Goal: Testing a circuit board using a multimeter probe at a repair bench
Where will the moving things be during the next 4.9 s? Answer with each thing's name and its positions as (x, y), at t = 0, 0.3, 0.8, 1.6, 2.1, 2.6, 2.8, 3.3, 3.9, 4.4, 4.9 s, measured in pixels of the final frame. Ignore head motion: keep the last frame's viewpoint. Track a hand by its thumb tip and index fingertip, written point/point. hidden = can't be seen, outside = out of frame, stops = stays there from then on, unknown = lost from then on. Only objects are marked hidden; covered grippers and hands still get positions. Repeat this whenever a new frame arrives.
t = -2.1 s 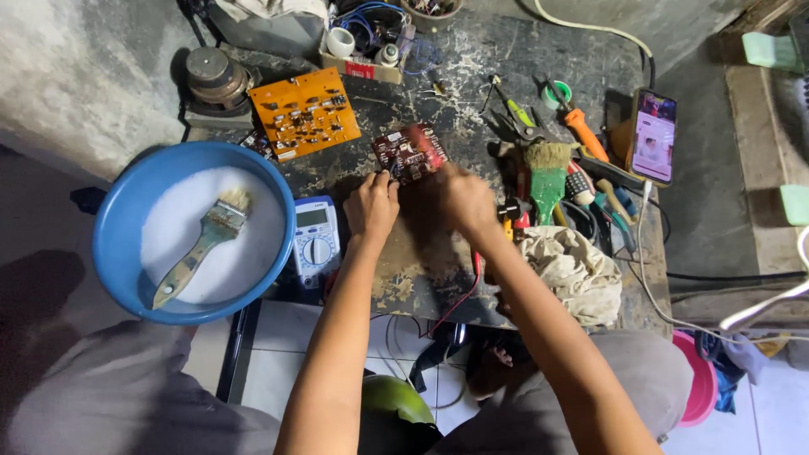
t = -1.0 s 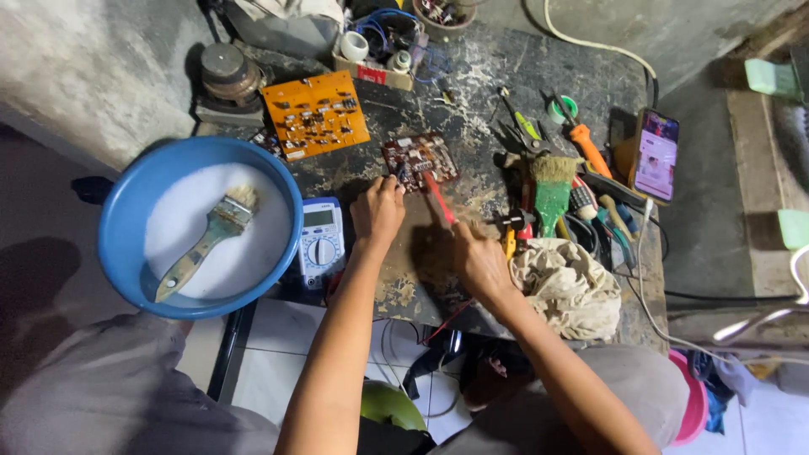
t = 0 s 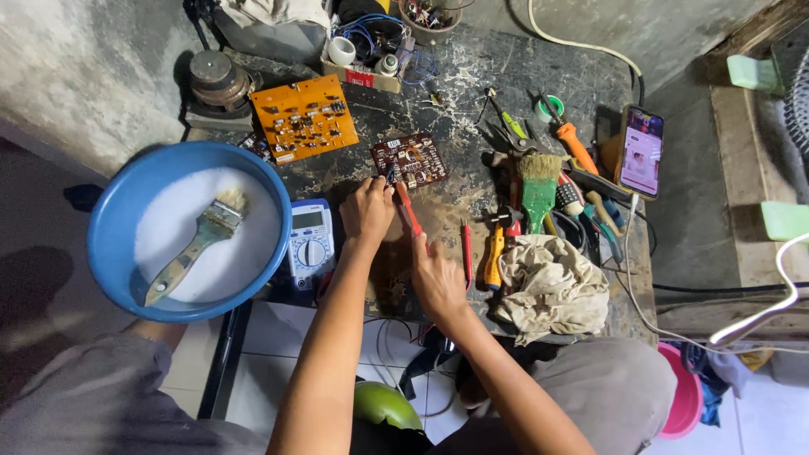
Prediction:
red toothbrush: (410, 210) (408, 188) (435, 198) (433, 193) (443, 181) (445, 175) (427, 184) (429, 185) (430, 185) (448, 176) (432, 186)
right hand: (428, 271)/(423, 238) (424, 244)/(420, 210) (451, 237)/(448, 221) (452, 234)/(445, 222) (459, 218)/(461, 217) (462, 209)/(462, 206) (447, 219)/(446, 216) (454, 220)/(449, 218) (452, 222)/(443, 219) (464, 214)/(463, 209) (453, 220)/(450, 213)

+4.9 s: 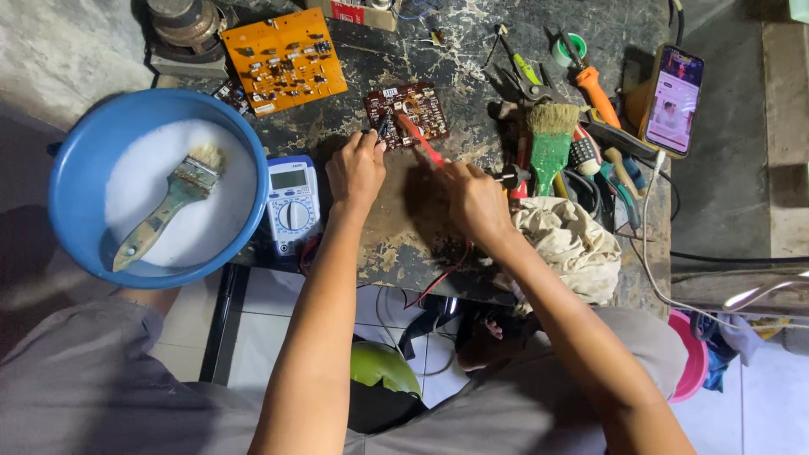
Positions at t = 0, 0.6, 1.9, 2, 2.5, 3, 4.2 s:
red toothbrush: (423, 143) (441, 135) (432, 140) (440, 137) (440, 137) (427, 150) (432, 140)
right hand: (446, 182)/(443, 174) (460, 178)/(458, 169) (455, 189)/(455, 182) (463, 190)/(458, 176) (466, 193)/(461, 178) (453, 197)/(442, 181) (453, 187)/(454, 181)

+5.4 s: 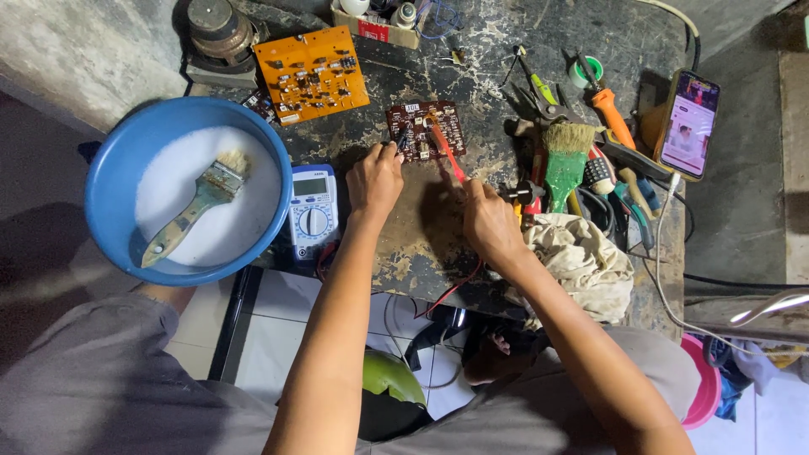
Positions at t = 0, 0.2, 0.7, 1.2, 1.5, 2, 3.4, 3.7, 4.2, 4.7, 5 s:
red toothbrush: (449, 153) (475, 138) (453, 154) (451, 159) (451, 159) (451, 159) (452, 147) (462, 145) (451, 147) (442, 169) (440, 169)
right hand: (472, 205)/(469, 196) (490, 187)/(490, 173) (473, 199)/(470, 189) (475, 202)/(470, 193) (474, 201)/(470, 193) (474, 201)/(470, 192) (472, 185)/(468, 181) (476, 184)/(472, 177) (475, 191)/(470, 188) (467, 225)/(459, 203) (469, 228)/(459, 196)

